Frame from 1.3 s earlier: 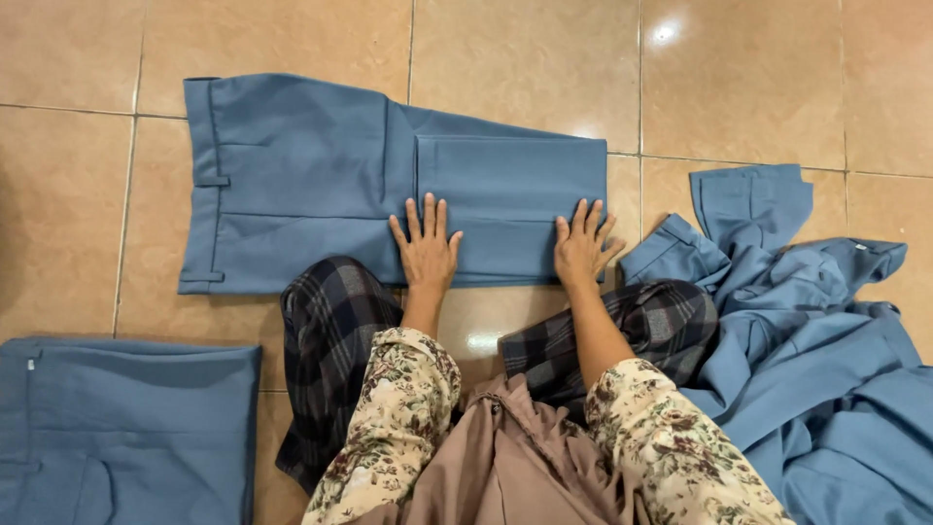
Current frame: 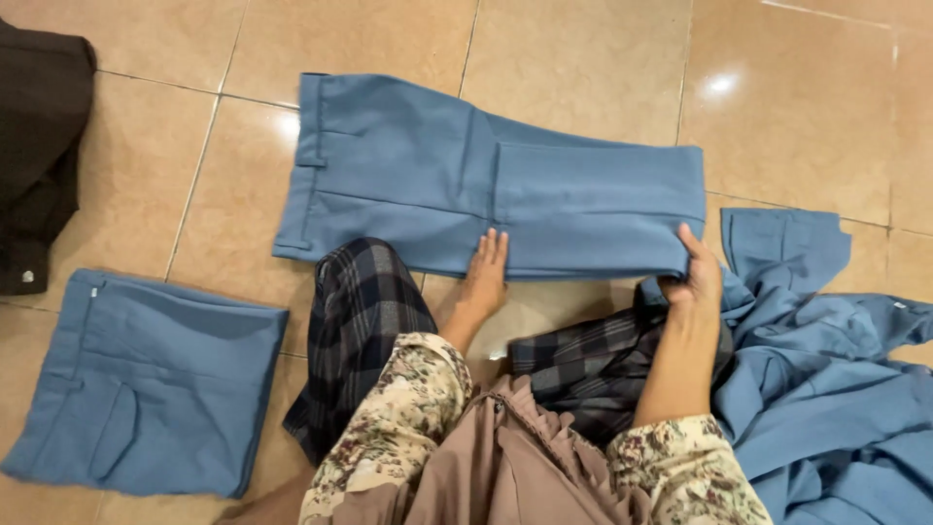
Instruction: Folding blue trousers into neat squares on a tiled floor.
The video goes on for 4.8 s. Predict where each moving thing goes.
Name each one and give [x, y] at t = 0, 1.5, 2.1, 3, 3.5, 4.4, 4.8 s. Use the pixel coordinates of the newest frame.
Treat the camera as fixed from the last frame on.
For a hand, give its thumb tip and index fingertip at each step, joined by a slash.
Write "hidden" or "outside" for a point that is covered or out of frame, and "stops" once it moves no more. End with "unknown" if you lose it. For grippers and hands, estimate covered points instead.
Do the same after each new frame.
blue trousers: [488, 190] [520, 220] [521, 206] [534, 204] [532, 211] [524, 214] [524, 214]
left hand: [502, 288]/[502, 235] [555, 344]/[555, 329] [445, 228]/[421, 217] [451, 258]/[436, 219] [463, 249]/[464, 203] [491, 239]/[483, 210] [493, 237]/[485, 206]
right hand: [685, 225]/[689, 223] [471, 254]/[476, 226] [538, 273]/[552, 251] [570, 255]/[589, 230] [572, 256]/[597, 233] [505, 210]/[508, 179] [568, 161]/[578, 139]

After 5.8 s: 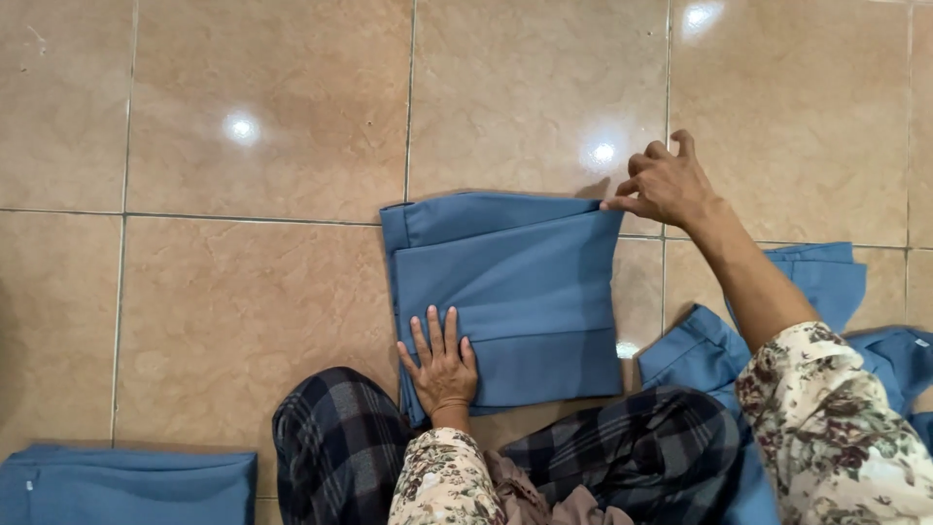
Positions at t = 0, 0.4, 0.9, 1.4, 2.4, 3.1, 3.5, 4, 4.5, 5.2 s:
blue trousers: [504, 300] [505, 297] [505, 297] [505, 297] [505, 297] [500, 312] [436, 355] [489, 310] [489, 302] [502, 330]
left hand: [464, 340]/[453, 308] [464, 339]/[452, 308] [465, 338]/[454, 305] [466, 341]/[456, 309] [459, 336]/[432, 311] [461, 355]/[421, 341] [410, 413]/[360, 393] [541, 356]/[524, 322] [536, 384]/[527, 379] [508, 378]/[505, 349]
right hand: [606, 201]/[632, 198] [441, 366]/[430, 329] [565, 247]/[584, 215] [571, 237]/[578, 209] [563, 301]/[574, 274] [542, 413]/[544, 347] [543, 399]/[525, 362] [566, 363]/[573, 345] [567, 350]/[574, 327] [575, 353]/[592, 326]

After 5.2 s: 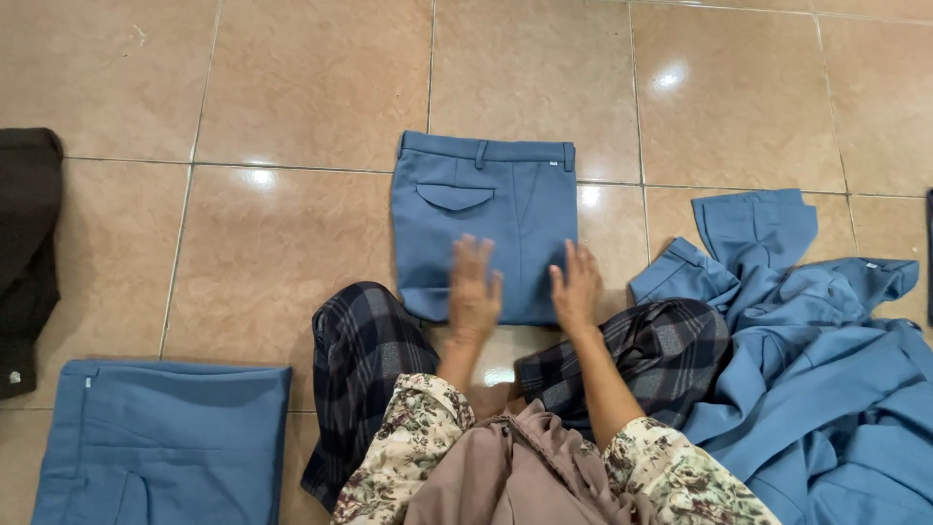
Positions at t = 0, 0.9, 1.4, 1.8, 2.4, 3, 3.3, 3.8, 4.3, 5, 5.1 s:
blue trousers: [484, 227] [484, 227] [484, 227] [484, 227] [484, 227] [484, 227] [489, 230] [484, 231] [332, 217] [152, 455] [157, 454]
left hand: [493, 272]/[488, 242] [449, 247]/[432, 222] [470, 258]/[461, 229] [504, 284]/[509, 255] [463, 242]/[451, 215] [434, 248]/[395, 236] [434, 249]/[414, 246] [426, 235]/[413, 237] [241, 243]/[228, 249] outside outside
right hand: [553, 267]/[566, 243] [520, 278]/[534, 251] [520, 277]/[534, 251] [498, 269]/[516, 237] [526, 236]/[539, 210] [566, 233]/[585, 214] [554, 251]/[581, 243] [548, 240]/[566, 238] [386, 175]/[403, 165] [209, 389]/[182, 362] [227, 383]/[199, 358]

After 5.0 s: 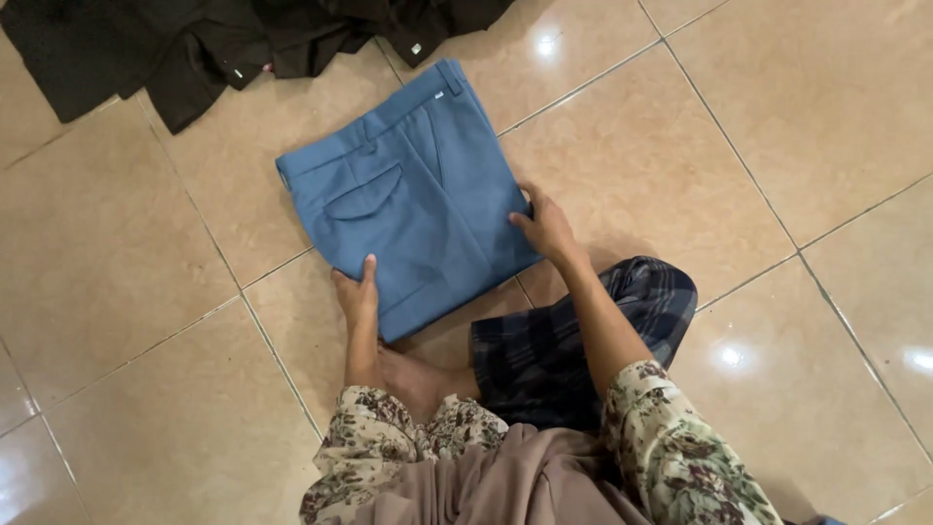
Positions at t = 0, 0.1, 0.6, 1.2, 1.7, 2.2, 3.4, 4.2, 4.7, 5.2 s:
blue trousers: [411, 201] [408, 203] [428, 194] stops
left hand: [372, 255]/[337, 265] [376, 255]/[334, 268] [435, 228]/[389, 203] [610, 182]/[595, 138] [739, 258]/[749, 214] [859, 411]/[896, 378] outside [825, 404]/[839, 392] [862, 373]/[868, 352] [855, 433]/[806, 369]
right hand: [511, 218]/[519, 183] [519, 226]/[525, 191] [534, 219]/[545, 187] [654, 206]/[686, 179] [770, 293]/[807, 282] [885, 458]/[927, 466] outside outside outside [858, 460]/[871, 443]

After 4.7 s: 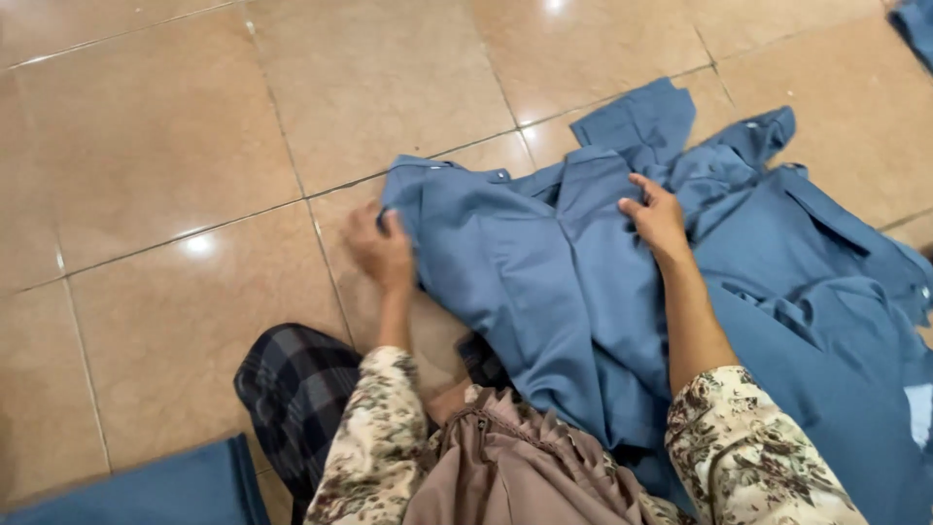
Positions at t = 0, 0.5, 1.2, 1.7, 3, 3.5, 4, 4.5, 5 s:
blue trousers: [583, 299] [545, 294] [496, 306] [541, 311] [565, 251] [529, 257] [506, 271] [503, 271] [416, 260]
left hand: [392, 211]/[372, 202] [460, 215]/[413, 219] [322, 223]/[329, 219] [351, 286]/[366, 302] [417, 289]/[425, 305] [294, 263]/[320, 280] [313, 260]/[315, 289] [355, 257]/[355, 274] [216, 310]/[224, 316]
right hand: [620, 204]/[629, 181] [481, 221]/[466, 210] [449, 173]/[431, 149] [396, 339]/[379, 293] [460, 250]/[457, 240] [425, 306]/[407, 258] [433, 315]/[419, 274] [456, 328]/[434, 279] [390, 368]/[379, 311]

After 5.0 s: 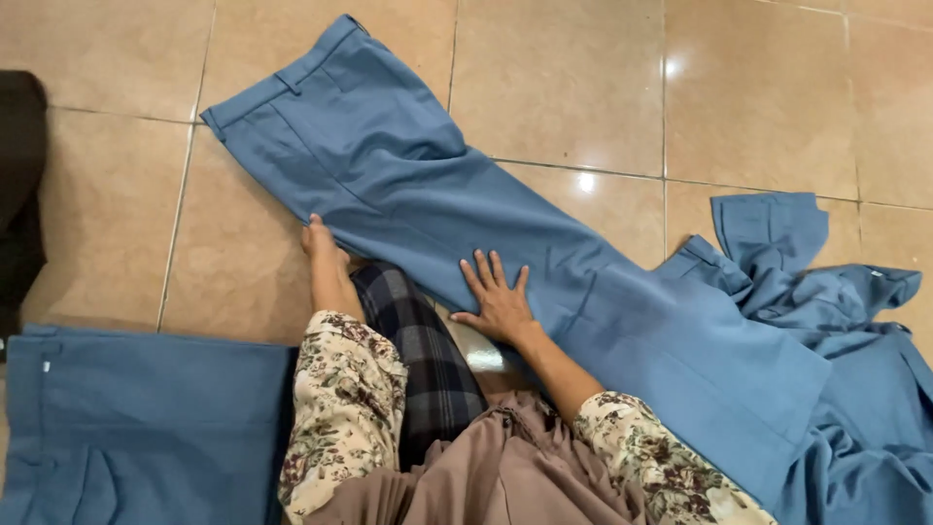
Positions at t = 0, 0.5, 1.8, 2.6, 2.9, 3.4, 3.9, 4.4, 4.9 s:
blue trousers: [503, 233] [448, 211] [402, 178] [362, 181] [370, 178] [376, 181] [383, 170] [363, 181] [371, 173]
left hand: [309, 206]/[308, 215] [269, 255]/[288, 267] [409, 226]/[371, 183] [369, 214]/[362, 184] [426, 245]/[426, 204] [422, 232]/[427, 207] [404, 167]/[406, 159] [407, 246]/[410, 239] [408, 232]/[411, 228]
right hand: [455, 320]/[463, 264] [452, 269]/[442, 229] [569, 240]/[537, 215] [625, 233]/[635, 229] [610, 245]/[635, 237] [646, 213]/[650, 208] [664, 197]/[674, 196] [623, 233]/[641, 229] [647, 224]/[664, 223]

